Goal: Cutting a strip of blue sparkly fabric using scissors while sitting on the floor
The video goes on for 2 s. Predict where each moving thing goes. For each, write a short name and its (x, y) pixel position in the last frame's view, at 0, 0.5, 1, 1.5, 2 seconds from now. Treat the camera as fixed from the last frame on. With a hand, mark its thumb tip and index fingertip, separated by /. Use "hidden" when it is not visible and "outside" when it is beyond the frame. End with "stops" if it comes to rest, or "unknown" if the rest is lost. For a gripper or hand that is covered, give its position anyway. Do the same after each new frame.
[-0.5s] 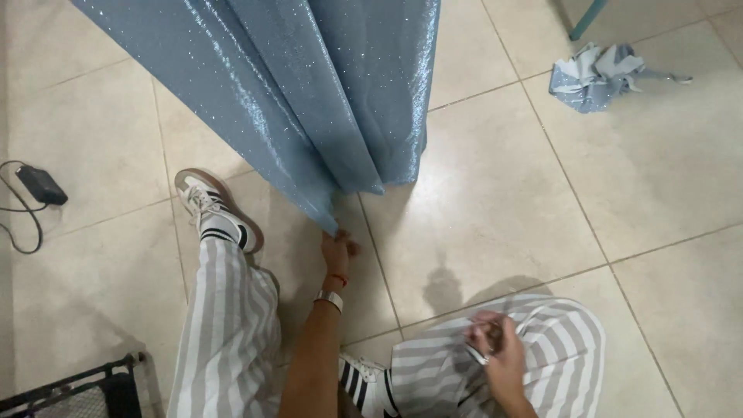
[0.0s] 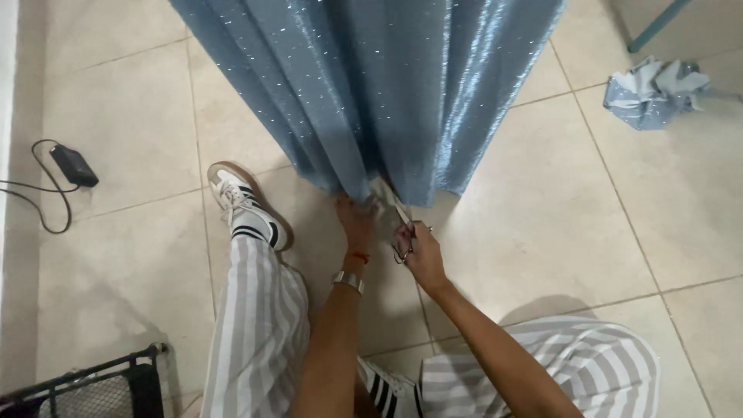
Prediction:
blue sparkly dress: (366, 91) (368, 79) (364, 101) (396, 182) (396, 182)
metal scissors: (403, 221) (436, 309) outside hidden hidden
left hand: (369, 202)/(358, 194) (369, 231)/(368, 226) (336, 157)/(320, 145) unknown
right hand: (402, 239)/(405, 235) (424, 316)/(425, 306) outside unknown

